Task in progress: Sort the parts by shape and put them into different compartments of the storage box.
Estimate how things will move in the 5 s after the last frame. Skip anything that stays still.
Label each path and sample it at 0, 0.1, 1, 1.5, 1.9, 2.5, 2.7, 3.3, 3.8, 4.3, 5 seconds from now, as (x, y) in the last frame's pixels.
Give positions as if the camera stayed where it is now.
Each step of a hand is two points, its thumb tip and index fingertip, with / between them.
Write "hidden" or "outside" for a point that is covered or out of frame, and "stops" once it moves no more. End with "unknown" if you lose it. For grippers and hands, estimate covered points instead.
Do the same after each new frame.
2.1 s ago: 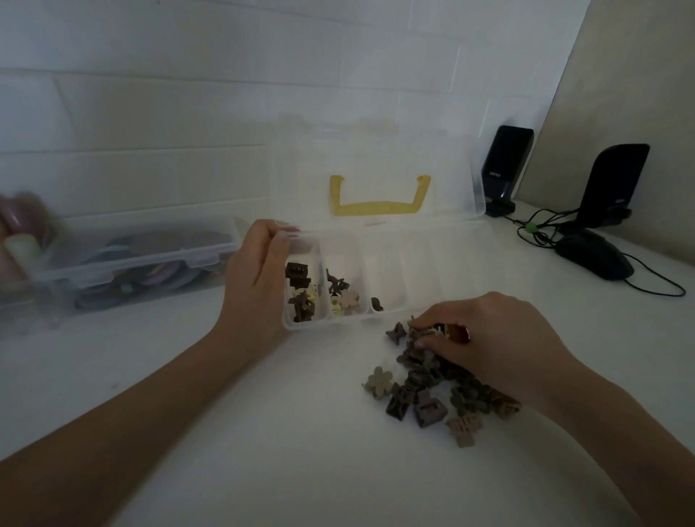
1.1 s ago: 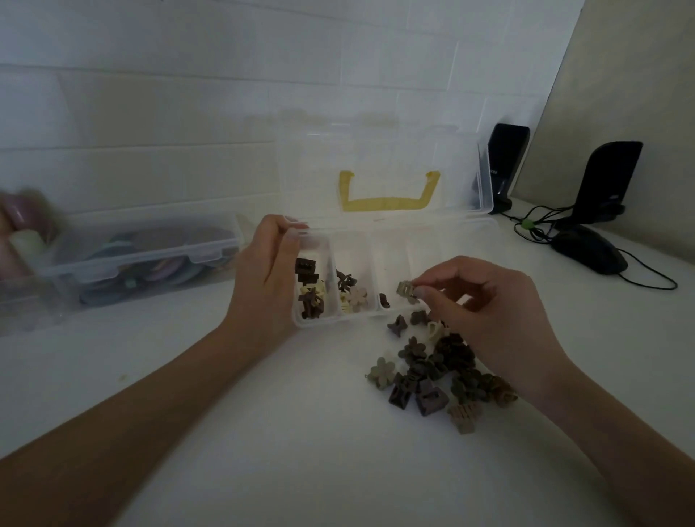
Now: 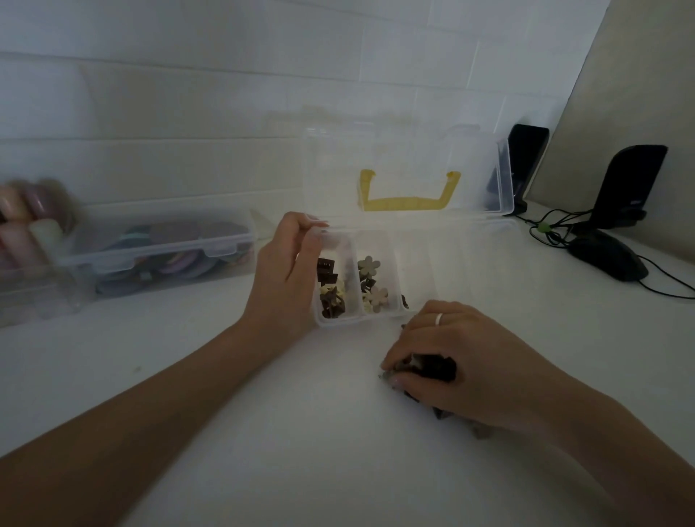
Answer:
beige flower hair clip: (388, 375) (387, 371) (393, 306) (365, 281) stops
dark brown rectangular hair clip: (415, 393) (415, 393) (415, 393) (415, 393) (415, 393) (399, 336) (413, 316) (367, 287) (325, 277) stops
gray-brown star hair clip: (412, 326) (412, 326) (412, 326) (412, 326) (412, 326) (412, 326) (412, 326) (412, 326) (412, 326) (412, 326) (454, 270)
right hand: (387, 378)/(379, 372) (383, 367)/(381, 365) (401, 306)/(396, 305) (390, 292)/(372, 277) (405, 349)/(377, 334) (400, 362)/(403, 332) (401, 339)/(412, 302) (366, 300)/(378, 294) (414, 285)/(402, 286) (436, 335)/(413, 315) (461, 277)/(452, 268)

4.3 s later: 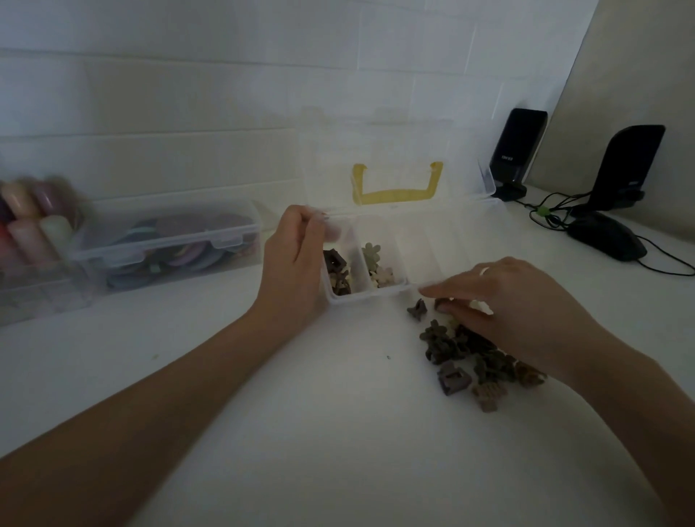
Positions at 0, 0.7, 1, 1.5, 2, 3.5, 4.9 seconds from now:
clear storage box with yellow handle: (405, 226) (415, 225) (421, 232) (419, 232) (408, 228) (417, 229) (413, 230)
gray-brown star hair clip: (417, 310) (459, 251) (444, 259) (418, 284) stops
mauve star hair clip: (442, 304) (442, 304) (442, 304) (442, 304) (442, 304) (420, 287) hidden
brown flower hair clip: (433, 332) (433, 332) (433, 332) (433, 332) (433, 332) (433, 332) (414, 292)
right hand: (441, 316)/(419, 297) (465, 258)/(456, 250) (449, 262)/(442, 257) (437, 270)/(425, 258) (462, 293)/(431, 297) (433, 280)/(416, 274) (419, 289)/(422, 287)

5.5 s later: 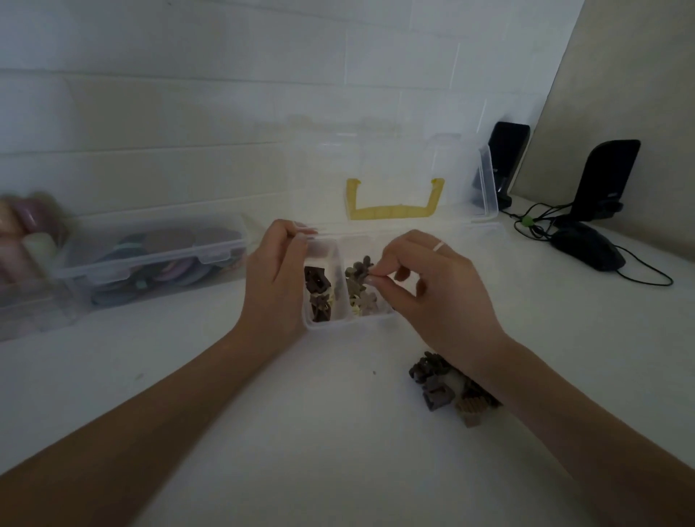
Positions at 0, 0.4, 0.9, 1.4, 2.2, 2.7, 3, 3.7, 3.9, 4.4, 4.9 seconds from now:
clear storage box with yellow handle: (397, 244) (397, 244) (393, 244) (389, 247) (402, 248) (400, 248) (400, 248) (399, 252) (399, 253) (418, 257) (419, 259)
dark brown flower hair clip: (421, 372) (421, 372) (421, 372) (416, 339) (390, 271) (365, 265) (366, 273) stops
taupe flower hair clip: (437, 364) (437, 364) (437, 364) (437, 364) (437, 364) (437, 364) (437, 364) (416, 335) (419, 324) (406, 307) (383, 296)
left hand: (303, 237)/(316, 243) (303, 236)/(316, 241) (299, 238)/(311, 244) (295, 240)/(307, 243) (311, 243)/(323, 249) (310, 242)/(322, 250) (310, 243)/(323, 251) (312, 240)/(322, 250) (312, 239)/(322, 249) (320, 249)/(331, 251) (325, 249)/(335, 252)
right hand: (371, 275)/(381, 278) (372, 277)/(360, 275) (417, 385)/(391, 349) (416, 355)/(406, 334) (389, 286)/(403, 276) (374, 268)/(368, 267) (420, 291)/(412, 291) (425, 356)/(408, 331) (423, 352)/(412, 322) (411, 314)/(419, 307) (387, 302)/(370, 280)

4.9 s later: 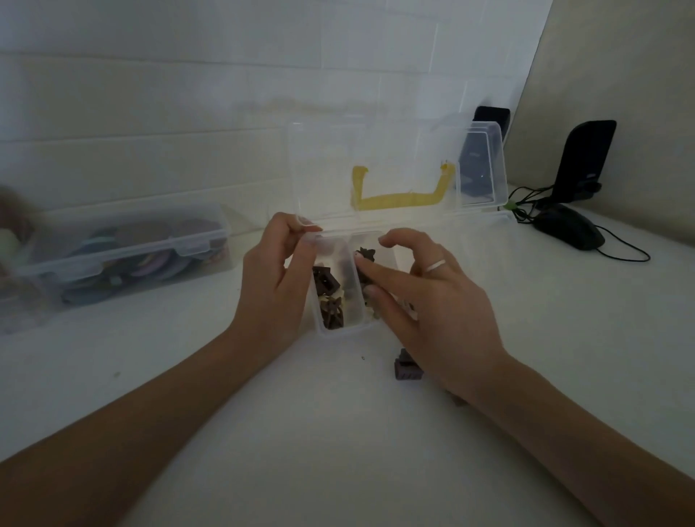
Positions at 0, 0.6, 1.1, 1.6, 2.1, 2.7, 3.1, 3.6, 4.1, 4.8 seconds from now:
clear storage box with yellow handle: (404, 240) (383, 235) stops
taupe flower hair clip: (369, 279) (352, 268) stops
mauve rectangular hair clip: (408, 368) (408, 368) (404, 361) (375, 265) (310, 244) (312, 267) stops
brown openwork loop hair clip: hidden hidden hidden hidden hidden hidden (455, 341) (455, 341) (450, 342) (450, 327)
left hand: (308, 234)/(318, 237) (289, 225)/(305, 239) (292, 224)/(306, 239) (293, 223)/(306, 239) (295, 226)/(306, 240) (290, 224)/(302, 243) (290, 224)/(304, 245) (288, 226)/(303, 242) (286, 224)/(306, 241) (292, 224)/(307, 242)
right hand: (373, 285)/(355, 264) (419, 313)/(407, 326) (380, 376)/(400, 358) (351, 274)/(368, 255) (339, 261)/(330, 250) (326, 244)/(306, 242) (441, 269)/(409, 287) (465, 344)/(444, 316) (443, 353)/(434, 337) (435, 354)/(433, 314)

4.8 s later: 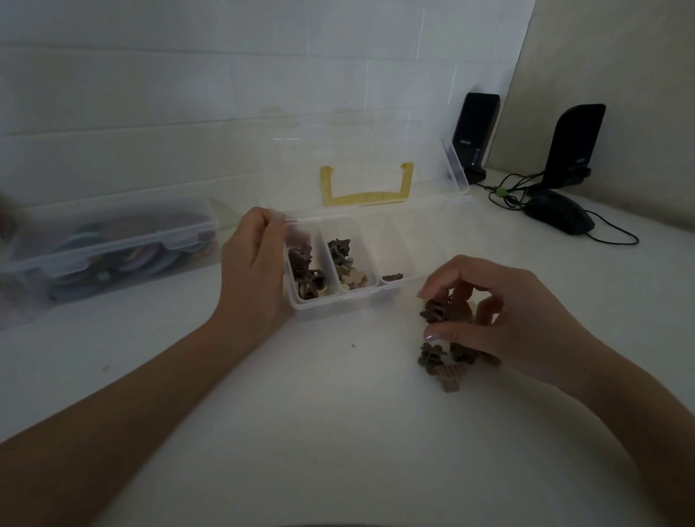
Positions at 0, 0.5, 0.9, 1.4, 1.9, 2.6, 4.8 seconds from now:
brown openwork loop hair clip: (437, 311) (437, 308) (406, 245) (360, 239) (386, 218) (435, 213) (388, 266)
small brown hair clip: (430, 309) (430, 309) (430, 309) (430, 309) (430, 309) (430, 309) (429, 227)
left hand: (278, 214)/(294, 232) (278, 215)/(295, 231) (282, 215)/(296, 232) (283, 216)/(295, 236) (282, 218)/(299, 224) (278, 216)/(298, 224) (260, 207)/(267, 211)
right hand: (422, 338)/(420, 300) (418, 338)/(405, 292) (400, 261)/(412, 243) (356, 249)/(360, 233) (378, 229)/(390, 218) (418, 217)/(436, 214) (428, 231)/(427, 220)

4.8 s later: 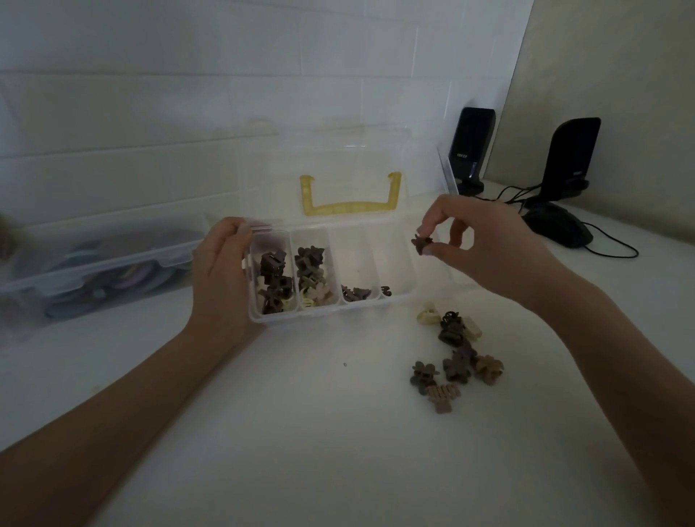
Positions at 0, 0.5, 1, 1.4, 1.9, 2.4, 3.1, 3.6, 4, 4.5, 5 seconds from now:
small brown hair clip: (421, 243) hidden hidden hidden hidden hidden (412, 264) stops
small cream hair clip: (429, 316) (429, 316) (430, 307) (439, 309) (385, 293) (331, 286) (429, 226) (450, 242) hidden hidden hidden
dark openwork loop hair clip: (451, 319) (451, 319) (451, 319) (451, 319) (451, 319) (451, 319) (451, 319) (451, 319) (451, 319) (446, 316) (419, 307)
right hand: (421, 247)/(419, 236) (429, 269)/(419, 286) (414, 306)/(412, 307) (433, 304)/(428, 286) (357, 307)/(387, 292) (329, 284)/(340, 280) (426, 225)/(415, 215) (461, 244)/(444, 233) (472, 262)/(459, 258) (437, 297)/(427, 278) (415, 304)/(406, 282)

